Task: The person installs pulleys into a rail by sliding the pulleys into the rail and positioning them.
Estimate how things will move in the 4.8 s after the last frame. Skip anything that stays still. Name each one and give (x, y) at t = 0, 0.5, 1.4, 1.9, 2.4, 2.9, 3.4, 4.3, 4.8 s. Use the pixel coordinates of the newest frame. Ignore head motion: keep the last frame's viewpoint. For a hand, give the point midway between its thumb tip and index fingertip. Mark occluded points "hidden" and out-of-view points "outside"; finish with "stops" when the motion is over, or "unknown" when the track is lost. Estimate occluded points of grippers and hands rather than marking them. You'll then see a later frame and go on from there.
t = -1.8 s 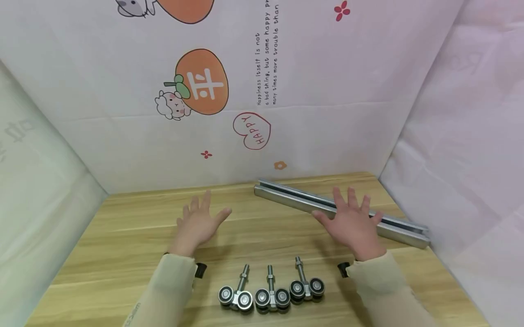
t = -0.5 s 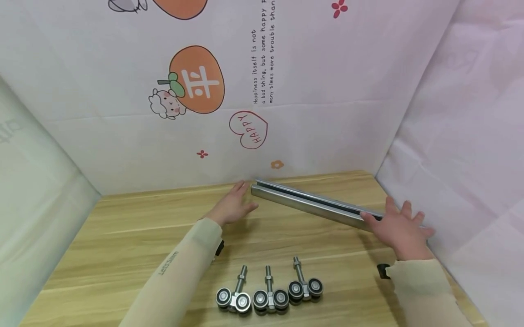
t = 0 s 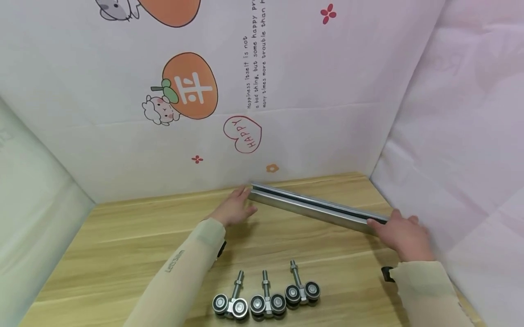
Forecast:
silver metal channel rail: (332, 213) (333, 213) (332, 213) (329, 213) (321, 216) (319, 215) (312, 214) (293, 211) (281, 211)
left hand: (259, 198) (261, 200) (261, 200) (255, 201) (249, 204) (252, 197) (245, 200) (229, 204) (219, 208)
right hand: (389, 216) (389, 224) (387, 224) (384, 225) (382, 223) (380, 227) (373, 224) (354, 214) (344, 209)

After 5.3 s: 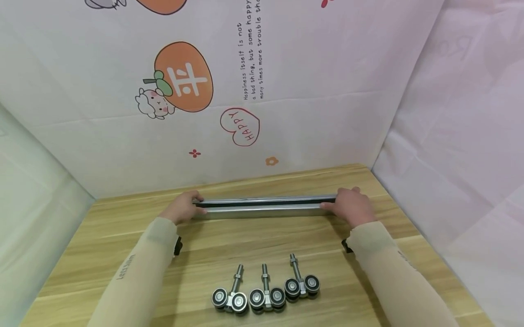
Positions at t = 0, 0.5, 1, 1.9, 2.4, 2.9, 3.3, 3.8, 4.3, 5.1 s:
silver metal channel rail: (271, 207) (265, 209) (258, 210) (252, 215) stops
left hand: (210, 206) (203, 208) (198, 213) (190, 221) (188, 224) (185, 222) stops
right hand: (336, 201) (330, 199) (325, 198) (320, 201) (318, 201) (315, 200) (316, 201) (317, 205) (306, 201) (299, 228)

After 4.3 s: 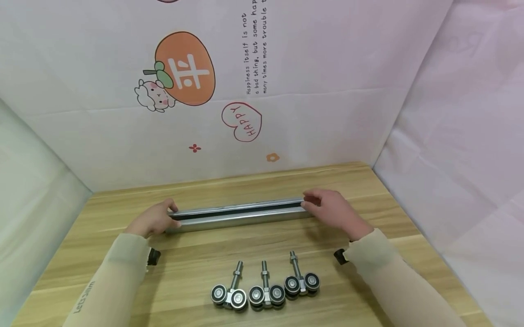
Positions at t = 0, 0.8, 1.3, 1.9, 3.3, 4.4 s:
right hand: (308, 198) (300, 226) (300, 237) (299, 244) (298, 253) (297, 252)

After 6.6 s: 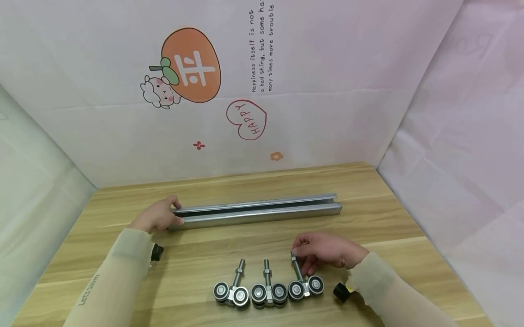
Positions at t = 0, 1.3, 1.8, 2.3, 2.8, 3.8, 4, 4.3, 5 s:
four-wheel pulley with bolt: (304, 282) (305, 285) (304, 282) (307, 275) (314, 265) (325, 248) (327, 245) (330, 239) (332, 231)
right hand: (299, 254) (299, 257) (300, 252) (304, 246) (310, 239) (327, 224) (330, 222) (335, 219) (340, 213)

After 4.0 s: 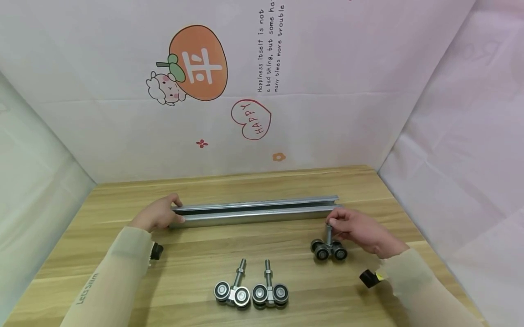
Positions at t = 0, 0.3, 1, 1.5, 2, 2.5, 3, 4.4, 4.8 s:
four-wheel pulley with bolt: (329, 246) (332, 241) (335, 233) (336, 233) (335, 234) (336, 232) (340, 229) (359, 219) (361, 215)
right hand: (333, 224) (338, 220) (343, 215) (345, 219) (342, 224) (344, 220) (346, 213) (367, 203) (371, 197)

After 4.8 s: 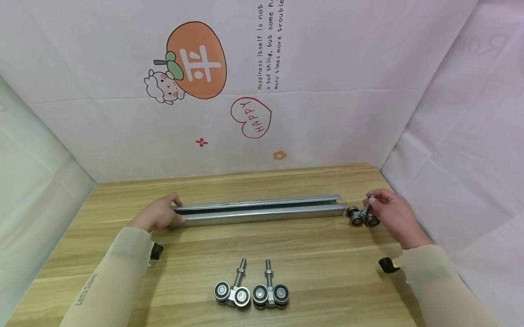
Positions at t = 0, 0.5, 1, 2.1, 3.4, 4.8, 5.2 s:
four-wheel pulley with bolt: (363, 214) (361, 208) (361, 205) (352, 204) (336, 200) (289, 201) (277, 202)
right hand: (373, 196) (373, 191) (372, 190) (363, 190) (343, 190) (293, 194) (281, 196)

